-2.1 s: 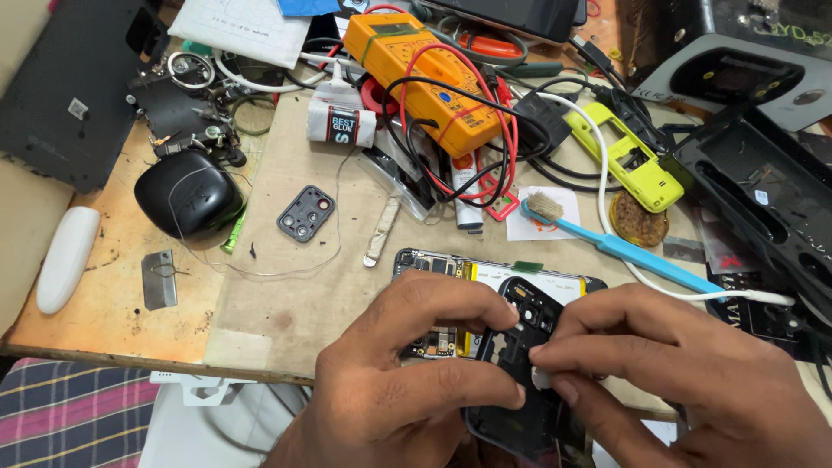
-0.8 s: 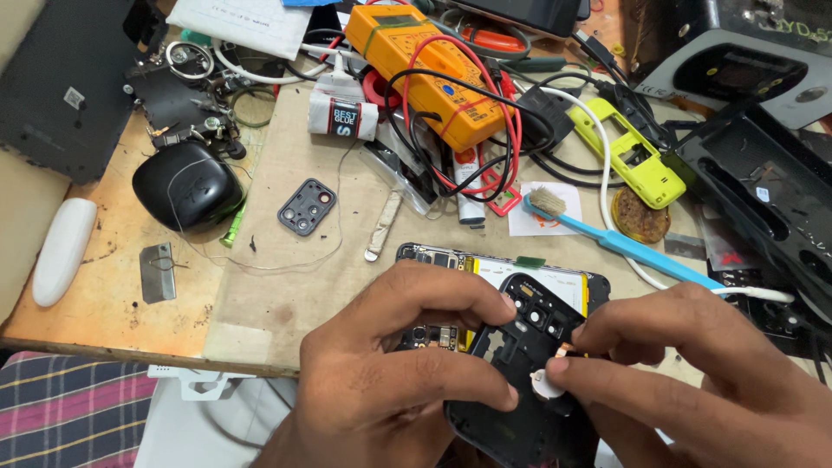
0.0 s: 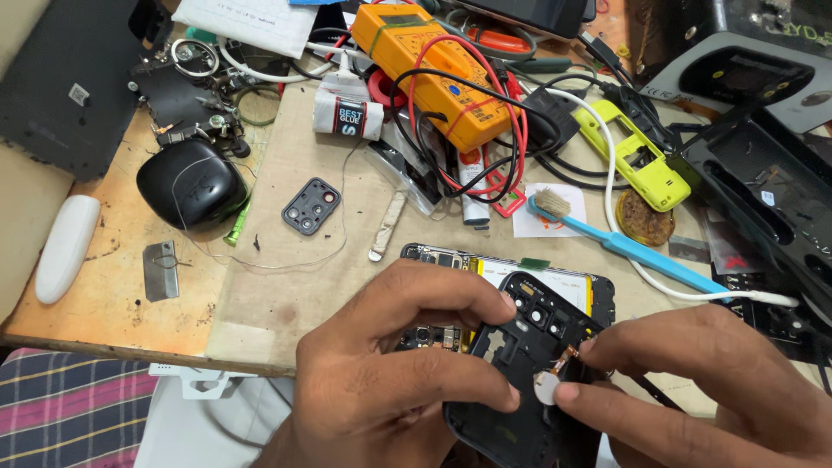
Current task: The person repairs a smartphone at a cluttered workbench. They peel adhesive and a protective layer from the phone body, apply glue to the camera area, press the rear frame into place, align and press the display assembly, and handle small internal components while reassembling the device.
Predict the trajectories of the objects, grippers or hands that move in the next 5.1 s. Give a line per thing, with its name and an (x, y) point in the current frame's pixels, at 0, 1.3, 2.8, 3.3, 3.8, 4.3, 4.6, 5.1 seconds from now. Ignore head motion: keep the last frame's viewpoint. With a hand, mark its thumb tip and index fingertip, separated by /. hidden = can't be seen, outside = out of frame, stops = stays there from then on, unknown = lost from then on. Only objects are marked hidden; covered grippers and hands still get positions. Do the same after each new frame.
black phone rear frame: (526, 383) (565, 406) (542, 379) (546, 378) (549, 378) (545, 383) (544, 382) (539, 375)
round fingerprint sensor with flex cable: (547, 387) (571, 398) (546, 366) (549, 364) (553, 361) (548, 367) (546, 368) (539, 363)
left hand: (505, 388)/(507, 382) (476, 311)/(499, 260) (541, 376)/(524, 267) (546, 370)/(517, 269) (551, 364)/(511, 268) (546, 373)/(507, 278) (540, 375)/(520, 284) (528, 372)/(517, 281)
right hand: (604, 403)/(566, 386) (620, 349)/(625, 361) (607, 339)/(610, 346) (610, 338)/(618, 347) (612, 340)/(617, 346) (602, 347)/(607, 350) (604, 351)/(605, 346) (567, 370)/(565, 303)

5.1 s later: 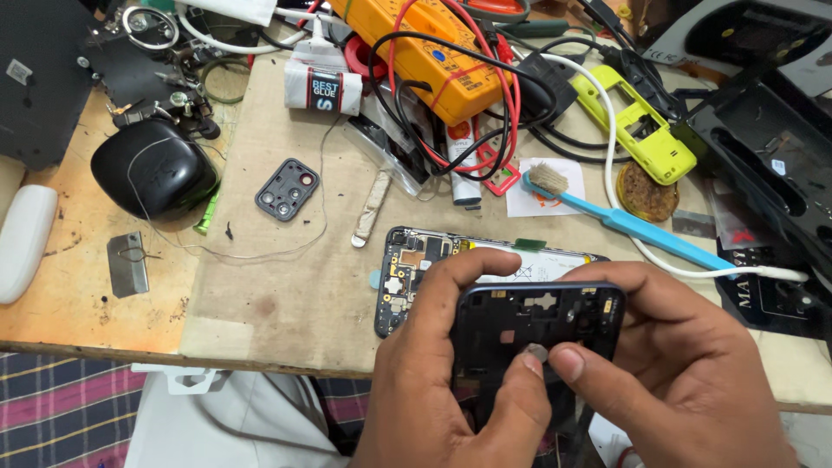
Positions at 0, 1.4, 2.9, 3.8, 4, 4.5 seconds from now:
black phone rear frame: (536, 367) (549, 372) (555, 360) (554, 358) (551, 359) (540, 370)
round fingerprint sensor with flex cable: (536, 354) (541, 363) (554, 357) (544, 353) (542, 352) (535, 360)
left hand: (523, 365)/(511, 266) (523, 389)/(519, 269) (532, 364)/(504, 320) (531, 368)/(505, 324) (526, 367)/(508, 323) (523, 370)/(500, 328)
right hand: (566, 359)/(564, 287) (559, 372)/(549, 293) (558, 365)/(561, 271) (566, 358)/(568, 287) (562, 364)/(562, 296) (585, 376)/(556, 296)

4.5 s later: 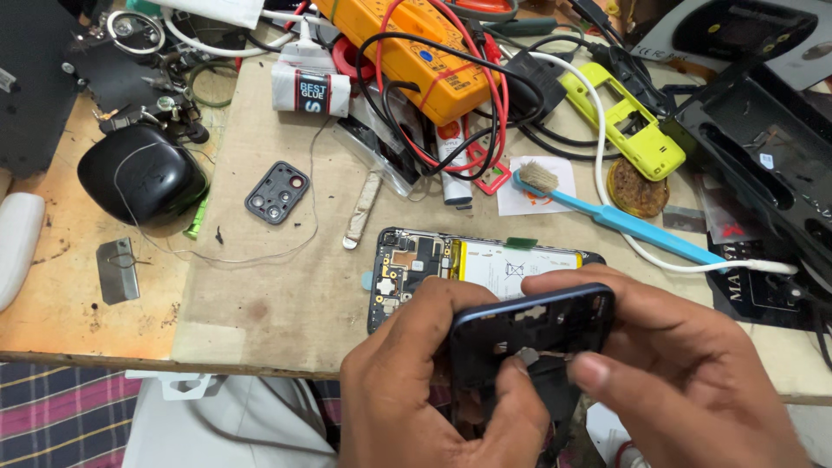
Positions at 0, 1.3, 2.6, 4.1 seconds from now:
black phone rear frame: (533, 367) (555, 419) (614, 445) (484, 334)
round fingerprint sensor with flex cable: (526, 356) hidden hidden (450, 367)
left hand: (515, 367)/(491, 325) outside outside (446, 357)/(467, 281)
right hand: (578, 371)/(548, 292) (634, 462)/(622, 440) outside (560, 467)/(587, 395)

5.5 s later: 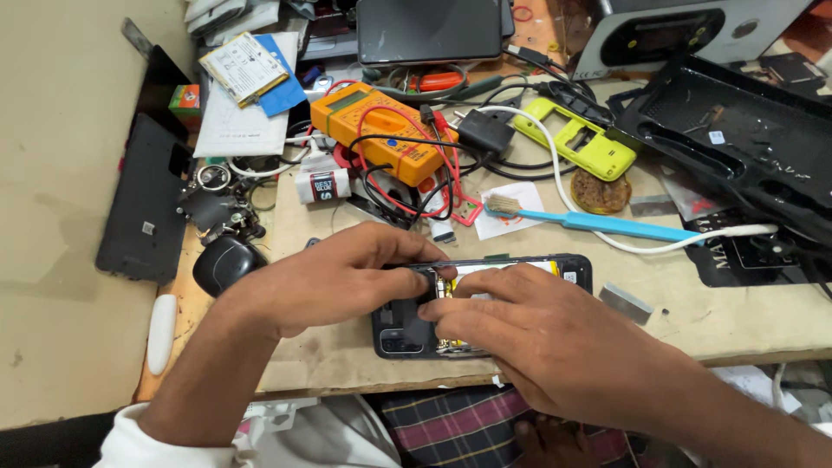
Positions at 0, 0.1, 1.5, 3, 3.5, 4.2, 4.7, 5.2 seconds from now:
black phone rear frame: (435, 312) (435, 313) (445, 311) (534, 183) stops
left hand: (421, 296)/(451, 273) (416, 313)/(452, 274) (427, 290)/(438, 240) (383, 307)/(377, 267) (392, 316)/(375, 250) (394, 318)/(379, 266) (393, 309)/(383, 266) (393, 305)/(372, 253)
right hand: (490, 352)/(444, 330) (492, 352)/(439, 327) (497, 373)/(473, 310) (443, 339)/(415, 291) (463, 334)/(428, 301) (437, 336)/(426, 292) (430, 329)/(415, 277) (434, 300)/(421, 257)

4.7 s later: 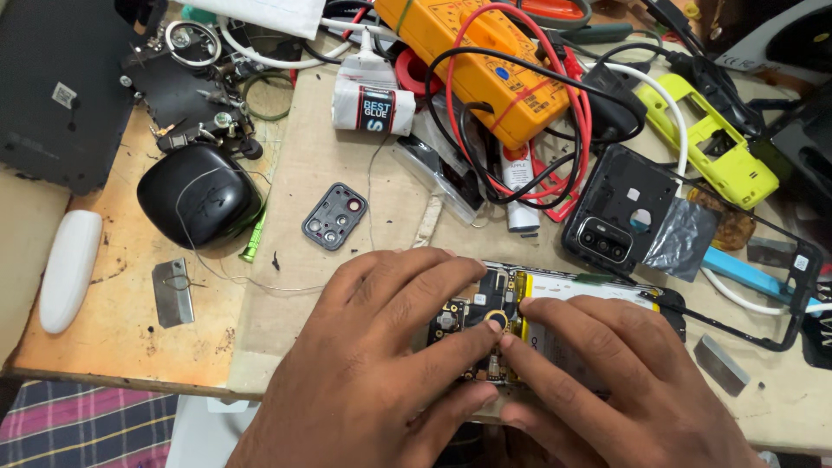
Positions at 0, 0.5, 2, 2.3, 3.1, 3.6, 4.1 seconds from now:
black phone rear frame: (668, 234) (668, 234) (668, 234) (668, 234) (578, 361) (549, 366) (540, 346)
round fingerprint sensor with flex cable: (495, 321) (501, 320) (508, 316) (503, 320) (506, 331) (508, 338) (508, 338)
left hand: (488, 399)/(488, 332) (488, 393)/(473, 305) (468, 381)/(460, 307) (486, 424)/(482, 360) outside/(545, 422) outside/(498, 390) (458, 429)/(461, 287)
right hand: (507, 412)/(506, 337) (516, 368)/(516, 308) (516, 351)/(515, 302) (637, 325)/(665, 242) outside/(609, 414) outside/(537, 392) (599, 453)/(621, 265)

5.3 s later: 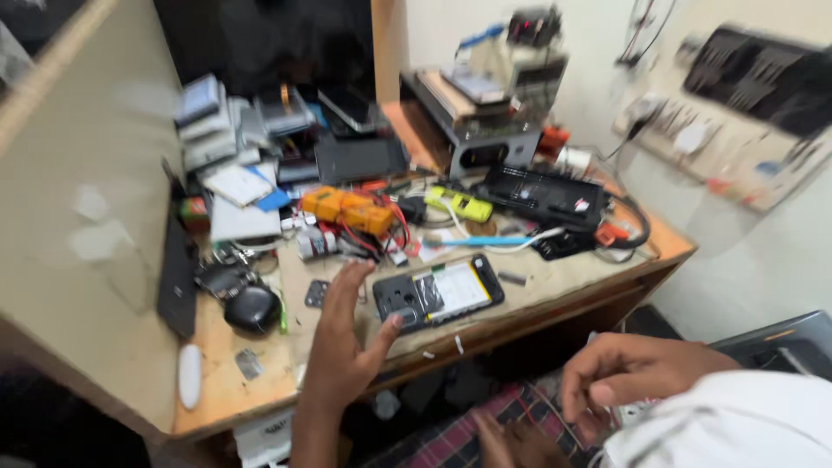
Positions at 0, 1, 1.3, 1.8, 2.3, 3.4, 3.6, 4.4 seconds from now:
black phone rear frame: (429, 296) (429, 296) (429, 296) (429, 296) (485, 293) (479, 266) (492, 267) (476, 238)
left hand: (396, 322)/(370, 269) (456, 212)/(423, 164) (492, 260)/(458, 216) (472, 300)/(437, 227) (472, 293)/(443, 221) (466, 228)/(448, 235) (473, 217)/(484, 247) (475, 214)/(474, 258)

